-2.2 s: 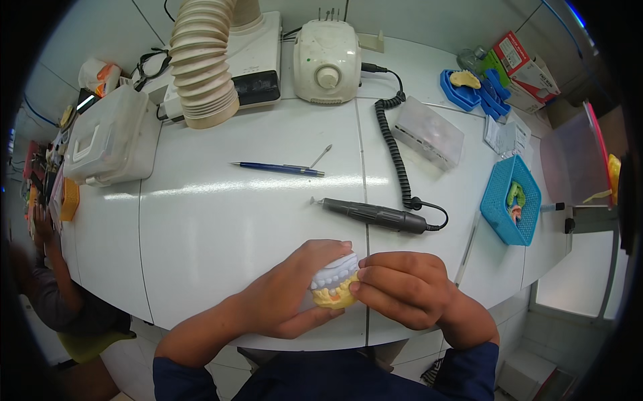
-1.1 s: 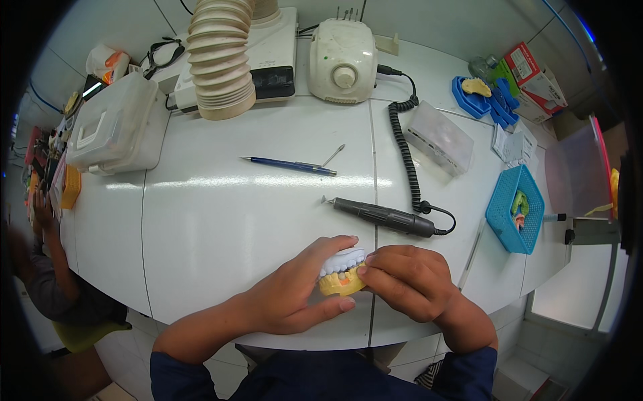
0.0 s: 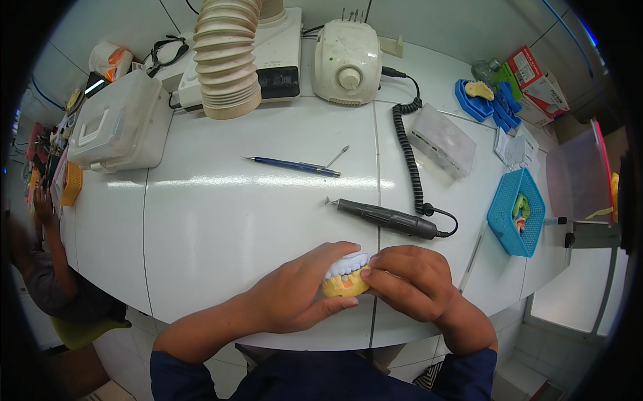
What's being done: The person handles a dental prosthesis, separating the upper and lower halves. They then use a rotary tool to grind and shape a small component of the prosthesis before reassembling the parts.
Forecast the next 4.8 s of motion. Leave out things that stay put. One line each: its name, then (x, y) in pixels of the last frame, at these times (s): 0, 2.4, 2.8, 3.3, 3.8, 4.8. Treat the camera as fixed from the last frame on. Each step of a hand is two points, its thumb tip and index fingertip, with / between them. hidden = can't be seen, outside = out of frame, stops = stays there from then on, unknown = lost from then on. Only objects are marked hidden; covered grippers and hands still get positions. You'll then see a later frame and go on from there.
left hand: (354, 308)/(354, 246) (352, 314)/(359, 253) (352, 311)/(359, 252) (352, 312)/(358, 251) (353, 309)/(355, 249) (352, 305)/(338, 258)
right hand: (377, 285)/(368, 269) (375, 295)/(360, 282) (374, 294)/(360, 280) (375, 292)/(368, 277) (373, 292)/(373, 276) (366, 285)/(365, 269)

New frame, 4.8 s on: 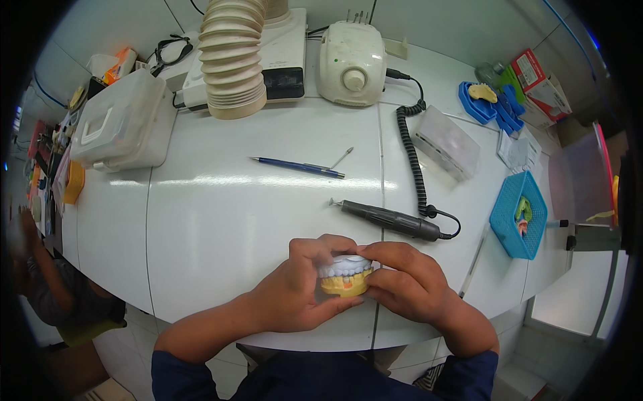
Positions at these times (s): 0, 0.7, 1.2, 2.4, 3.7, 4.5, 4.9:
pale blue upper dental cast: (345, 266) (362, 242) (359, 247) (356, 256) (356, 260) stops
yellow lower dental cast: (346, 284) (356, 263) (353, 265) (357, 275) (354, 278) stops
left hand: (356, 305)/(343, 259) (353, 274)/(340, 235) (347, 275)/(334, 246) (340, 282)/(344, 233) (339, 286)/(351, 247) (343, 286)/(353, 251) (347, 291)/(351, 251)
right hand: (369, 286)/(369, 270) (366, 270)/(371, 243) (352, 290)/(372, 250) (368, 284)/(364, 247) (367, 280)/(362, 252) (360, 293)/(367, 249) (361, 291)/(366, 250)

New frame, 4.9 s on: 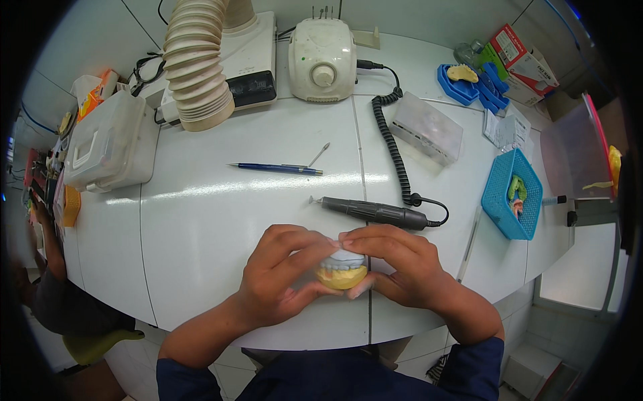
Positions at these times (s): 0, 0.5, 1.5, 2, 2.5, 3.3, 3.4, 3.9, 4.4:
pale blue upper dental cast: (343, 258) (336, 264) (337, 259) (342, 258) (343, 267) (337, 284) stops
yellow lower dental cast: (342, 277) (333, 283) (334, 277) (341, 276) (342, 284) (310, 297) (310, 296) (308, 293) (319, 304)
left hand: (334, 288)/(332, 248) (340, 297)/(332, 255) (336, 292)/(331, 249) (333, 286)/(335, 244) (332, 291)/(338, 255) (330, 310)/(315, 266) (331, 310)/(316, 266) (334, 317)/(328, 266) (333, 326)/(325, 271)
right hand: (349, 287)/(347, 245) (354, 287)/(335, 248) (352, 284)/(339, 244) (349, 285)/(351, 245) (348, 300)/(356, 255) (358, 291)/(363, 267) (357, 294)/(363, 267) (355, 314)/(357, 272) (356, 312)/(358, 268)

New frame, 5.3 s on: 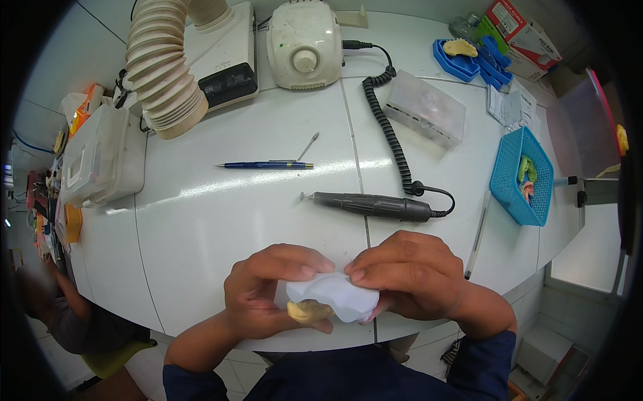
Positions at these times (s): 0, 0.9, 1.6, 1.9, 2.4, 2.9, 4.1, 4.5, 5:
pale blue upper dental cast: (335, 295) (341, 311) (342, 314) (340, 313) (339, 314) (340, 310) (324, 275) (325, 282) (330, 285)
yellow lower dental cast: (307, 311) (307, 316) (308, 317) (306, 317) (308, 329) (307, 334) (329, 296) (331, 302) (331, 304)
left hand: (331, 329)/(310, 277) (336, 340)/(330, 287) (336, 341)/(325, 290) (335, 340)/(327, 289) (334, 342)/(319, 295) (332, 340)/(322, 298) (337, 322)/(307, 254) (341, 326)/(315, 258) (345, 323)/(322, 267)
right hand: (356, 313)/(355, 278) (361, 350)/(362, 299) (360, 348)/(361, 300) (361, 344)/(360, 297) (359, 329)/(358, 295) (362, 303)/(360, 290) (344, 305)/(339, 269) (346, 308)/(342, 277) (347, 305)/(328, 266)

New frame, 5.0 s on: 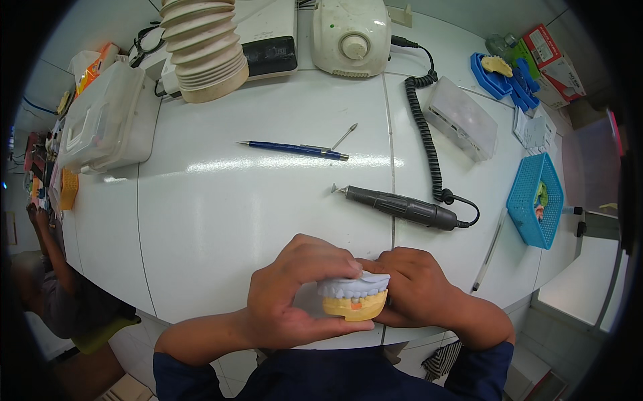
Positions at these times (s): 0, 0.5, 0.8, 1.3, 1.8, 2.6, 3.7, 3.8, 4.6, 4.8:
pale blue upper dental cast: (355, 286) (359, 290) (361, 291) (366, 265) (367, 256) (360, 294) (370, 220) (377, 212) (367, 251) (364, 264)
yellow lower dental cast: (355, 306) (355, 309) (356, 310) (367, 288) (353, 276) (342, 308) (348, 246) (348, 245) (315, 208) (326, 215)
left hand: (361, 325)/(355, 268) (368, 326)/(364, 277) (367, 328)/(364, 279) (362, 309)/(359, 246) (349, 295)/(352, 238) (348, 323)/(358, 270) (337, 254)/(339, 208) (337, 253)/(340, 210) (328, 202)/(340, 170) (335, 214)/(345, 173)
right hand: (360, 305)/(349, 264) (358, 306)/(347, 264) (359, 306)/(346, 263) (382, 272)/(368, 245) (375, 282)/(378, 240) (375, 299)/(385, 275) (376, 245)/(389, 210) (381, 238)/(393, 205) (378, 238)/(379, 214) (375, 233)/(375, 211)

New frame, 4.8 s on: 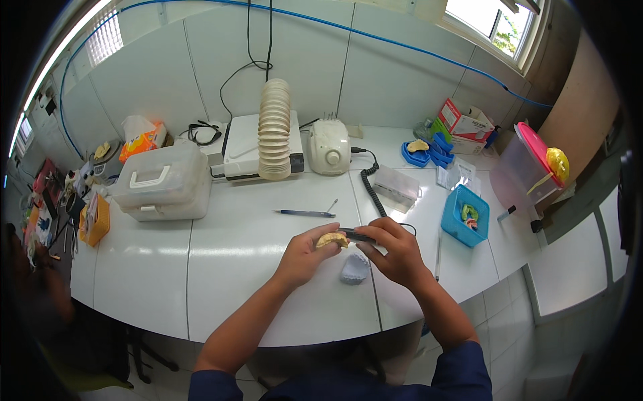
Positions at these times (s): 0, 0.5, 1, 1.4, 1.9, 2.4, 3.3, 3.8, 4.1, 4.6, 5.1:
yellow lower dental cast: (333, 239) (335, 241) (332, 244) (328, 243) (318, 242) (286, 246) (292, 241) stops
dark gray rotary handpiece: (360, 237) (360, 237) (360, 237) (360, 237) (360, 237) (360, 237) (363, 235) (373, 229) (372, 246) (371, 250) (369, 252)
small tooth-colored dental crown: hidden hidden hidden hidden hidden hidden (339, 250) (349, 252) (349, 258) stops
left hand: (336, 245)/(337, 226) (336, 245)/(340, 232) (333, 247)/(337, 235) (323, 247)/(328, 235) (315, 252)/(311, 233) (289, 260)/(278, 232) (332, 251)/(337, 247) (341, 257)/(347, 250) (342, 261)/(350, 256) (342, 265)/(346, 263) (341, 264)/(346, 261)
right hand: (360, 249)/(357, 235) (346, 243)/(342, 234) (345, 245)/(340, 238) (339, 246)/(335, 238) (339, 239)/(335, 233) (339, 244)/(334, 240) (358, 244)/(356, 227) (357, 247)/(364, 224) (354, 263)/(364, 243) (354, 265)/(370, 247) (352, 266)/(373, 250)

